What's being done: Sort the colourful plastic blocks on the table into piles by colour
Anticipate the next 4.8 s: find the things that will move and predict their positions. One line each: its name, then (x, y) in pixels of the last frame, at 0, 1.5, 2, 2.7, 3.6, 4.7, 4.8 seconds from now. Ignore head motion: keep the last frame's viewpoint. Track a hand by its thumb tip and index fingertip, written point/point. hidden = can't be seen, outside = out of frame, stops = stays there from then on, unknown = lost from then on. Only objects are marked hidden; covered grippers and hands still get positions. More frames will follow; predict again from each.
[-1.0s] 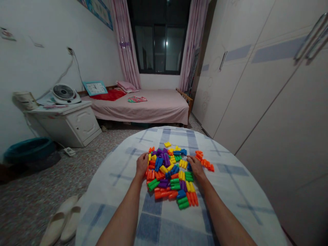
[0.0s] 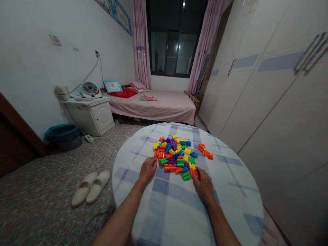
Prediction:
orange block: (194, 174) (219, 159) stops
orange block: (178, 170) (175, 169) (180, 173) (194, 174) (193, 168) (195, 173) (205, 166)
left hand: (156, 162)/(159, 160) (157, 163)/(160, 160) (157, 163)/(159, 160) (157, 163)/(159, 160) (157, 163)/(159, 160) (167, 172)/(170, 168) (163, 172)/(167, 167)
right hand: (194, 174)/(195, 167) (177, 175)/(175, 167) (180, 175)/(178, 172) (192, 171)/(192, 173) (192, 171)/(191, 172) (195, 174)/(194, 175) (203, 169)/(201, 166)

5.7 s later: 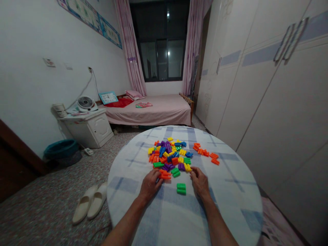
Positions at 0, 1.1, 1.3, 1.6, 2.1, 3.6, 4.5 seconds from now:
orange block: (165, 176) (168, 179) (168, 180) (167, 177) (166, 179) (202, 158) (202, 158)
orange block: (175, 161) (175, 161) (175, 161) (175, 161) (175, 161) (172, 163) (194, 158)
left hand: (162, 178)/(162, 176) (165, 180)/(167, 176) (163, 178)/(165, 178) (162, 177)/(164, 176) (167, 184)/(167, 173) (171, 169)/(173, 157) (159, 159)/(159, 156)
right hand: (192, 172)/(190, 168) (172, 181)/(169, 176) (173, 180)/(170, 179) (174, 178)/(172, 177) (171, 179)/(168, 177) (170, 167)/(167, 161) (176, 166)/(173, 156)

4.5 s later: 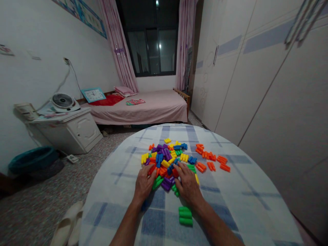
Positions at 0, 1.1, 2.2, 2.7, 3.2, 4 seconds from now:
orange block: (175, 172) (175, 178) (207, 164) (203, 162) stops
orange block: hidden hidden (173, 178) (173, 178) (175, 181) (173, 185)
orange block: (162, 172) (162, 172) (162, 172) (162, 172) (168, 178) hidden
left hand: (155, 170)/(156, 166) (166, 180)/(167, 168) (160, 172)/(162, 166) (160, 172)/(162, 168) (168, 181)/(170, 170) (168, 183)/(170, 181)
right hand: (178, 179)/(174, 166) (176, 178)/(175, 175) (204, 165)/(206, 158) (195, 169)/(193, 163) (176, 184)/(176, 172) (179, 184)/(176, 177)

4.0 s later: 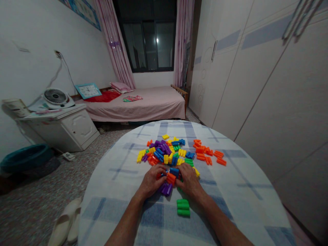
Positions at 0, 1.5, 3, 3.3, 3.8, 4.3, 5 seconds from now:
orange block: (171, 179) (204, 156) (208, 156) (208, 156) hidden hidden hidden
orange block: hidden hidden (159, 176) (159, 175) (159, 176) (163, 189) (163, 188)
left hand: (166, 177)/(168, 175) (167, 177)/(168, 169) (167, 179)/(167, 168) (167, 177)/(168, 169) (166, 172)/(167, 160) (169, 175)/(171, 163) (166, 170)/(170, 163)
right hand: (177, 178)/(174, 172) (201, 157)/(207, 150) (186, 168)/(182, 161) (174, 178)/(170, 170) (167, 184)/(161, 176) (169, 181)/(167, 180) (168, 186)/(163, 184)

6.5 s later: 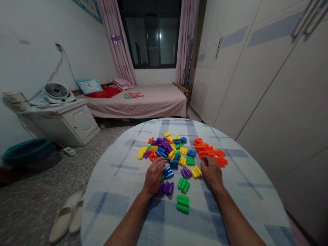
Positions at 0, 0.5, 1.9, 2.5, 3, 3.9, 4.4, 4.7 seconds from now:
orange block: hidden hidden (159, 159) (175, 167) (180, 176) (170, 182) (207, 158) (216, 164)
left hand: (162, 164)/(169, 163) (150, 159)/(152, 155) (156, 171)/(153, 158) (171, 161)/(171, 152) (166, 161)/(166, 158) (157, 157)/(159, 158) stops
right hand: (203, 161)/(201, 158) (201, 160)/(198, 156) (201, 161)/(198, 157) (201, 160)/(197, 157) (200, 161)/(196, 157) (173, 187)/(168, 173) (203, 157)/(206, 148) (194, 162)/(194, 153)

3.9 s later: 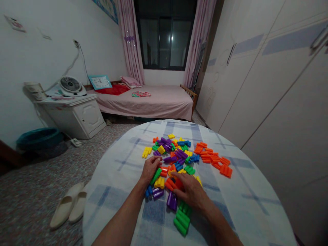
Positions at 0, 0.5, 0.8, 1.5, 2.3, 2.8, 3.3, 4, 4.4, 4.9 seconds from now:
orange block: (173, 184) (212, 164) (222, 172) stops
orange block: (171, 169) (171, 169) (171, 169) (173, 169) (174, 172) (198, 161) (208, 175) (208, 175) (208, 175) hidden
orange block: (164, 172) (164, 172) (164, 172) (164, 172) (164, 172) (164, 172) (175, 174) (175, 174) (172, 171) (205, 171)
left hand: (161, 158)/(162, 159) (161, 159)/(162, 160) (162, 160)/(164, 159) (173, 174)/(175, 165) (170, 176)/(175, 166) (171, 173)/(174, 166) (171, 170)/(173, 166) (174, 176)/(177, 169) (172, 175)/(175, 169) (172, 177)/(175, 168)
right hand: (175, 189)/(171, 175) (207, 163)/(211, 154) (198, 167)/(198, 157) (175, 185)/(174, 168) (178, 178)/(176, 174) (200, 164)/(198, 162) (179, 175)/(178, 165) (176, 176)/(175, 169) (177, 178)/(172, 174) (201, 165)/(204, 155)

